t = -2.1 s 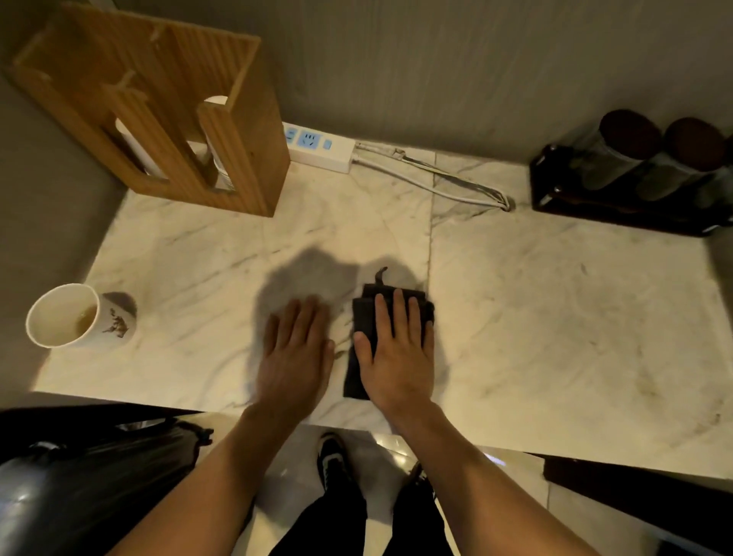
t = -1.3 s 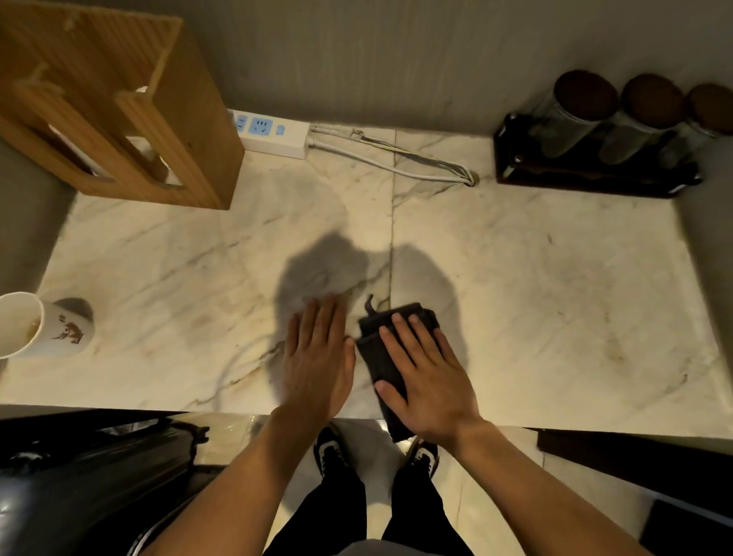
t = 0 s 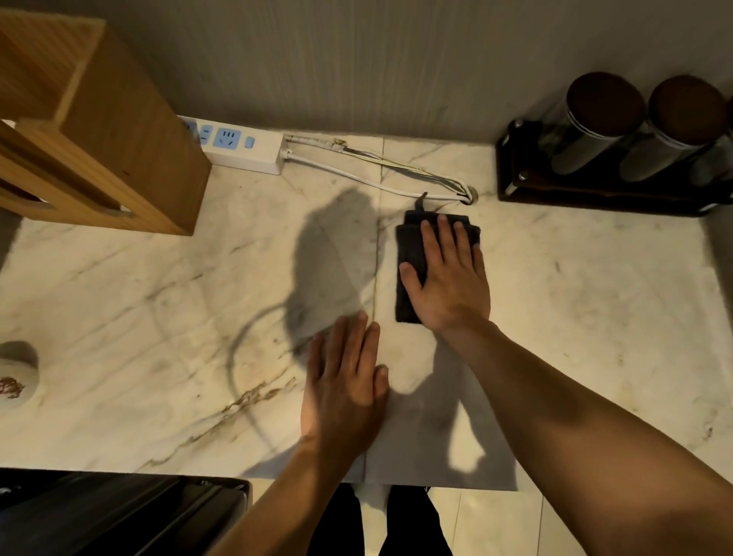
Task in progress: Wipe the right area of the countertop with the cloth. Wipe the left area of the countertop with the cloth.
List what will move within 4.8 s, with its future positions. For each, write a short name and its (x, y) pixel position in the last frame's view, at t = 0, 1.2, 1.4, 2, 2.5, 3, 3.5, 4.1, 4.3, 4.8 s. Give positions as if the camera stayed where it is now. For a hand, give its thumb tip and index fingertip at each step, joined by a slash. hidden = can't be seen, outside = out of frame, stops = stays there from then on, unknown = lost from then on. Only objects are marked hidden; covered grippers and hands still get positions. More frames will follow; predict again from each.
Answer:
dark gray cloth: (435, 266) (487, 379) (488, 406) (519, 439) (536, 385) (542, 307) (553, 257) (587, 327) (591, 370) (620, 451)
left hand: (376, 366)/(367, 327) (381, 368)/(367, 325) (380, 366)/(367, 326) (427, 374)/(409, 334) (447, 379)/(426, 337) (447, 379)/(428, 335) (446, 379)/(426, 334) (448, 380)/(427, 334) (453, 379)/(429, 333) (470, 387)/(450, 344)
right hand: (408, 262)/(430, 221) (438, 368)/(497, 334) (441, 396)/(494, 358) (487, 453)/(499, 389) (514, 397)/(512, 341) (517, 316)/(521, 266) (523, 251)/(545, 215) (556, 317)/(595, 292) (559, 357)/(598, 331) (579, 441)/(608, 395)

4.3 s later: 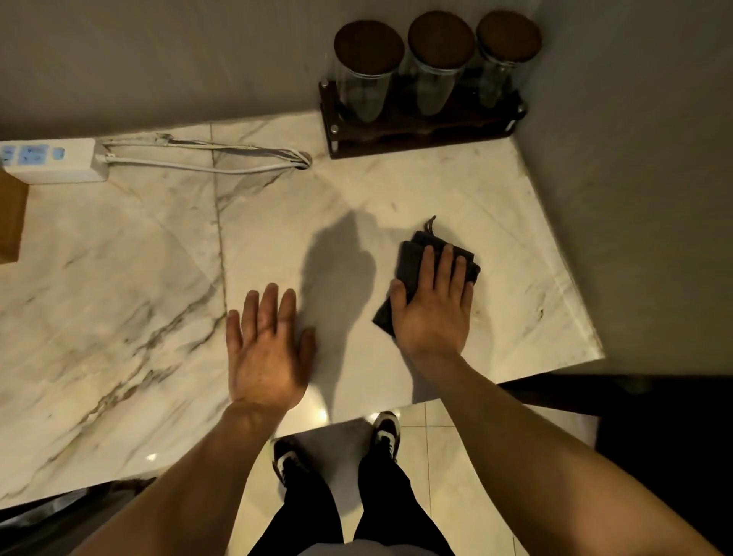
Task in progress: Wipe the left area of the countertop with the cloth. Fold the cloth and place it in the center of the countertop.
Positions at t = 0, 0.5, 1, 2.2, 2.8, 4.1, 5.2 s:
dark gray cloth: (426, 287) (458, 348) (476, 329) (459, 195) (477, 181) (538, 317) (426, 479)
left hand: (307, 329)/(284, 295) (321, 331)/(302, 298) (366, 318)/(344, 289) (368, 318)/(346, 284) (368, 319)/(346, 285) (368, 316)/(346, 285) (331, 376)/(332, 346)
right hand: (402, 284)/(434, 253) (431, 352)/(450, 305) (465, 345)/(454, 296) (440, 198)/(446, 159) (456, 176)/(483, 147) (526, 312)/(564, 287) (444, 438)/(412, 448)

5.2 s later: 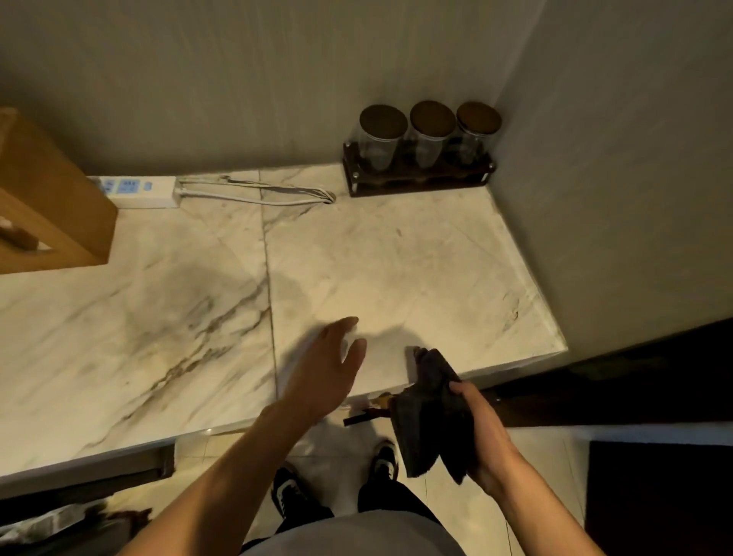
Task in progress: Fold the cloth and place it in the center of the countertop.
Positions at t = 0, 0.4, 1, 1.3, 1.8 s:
dark gray cloth: (433, 415) (362, 407) (247, 375) (225, 352) (224, 344)
left hand: (361, 339)/(358, 323) (326, 337)/(343, 350) (202, 369)/(215, 358) (192, 382)/(198, 376) (194, 385)/(197, 390)
right hand: (445, 383)/(422, 393) (374, 350)/(341, 379) (293, 363)/(281, 345) (256, 318)/(238, 300) (242, 300)/(233, 289)

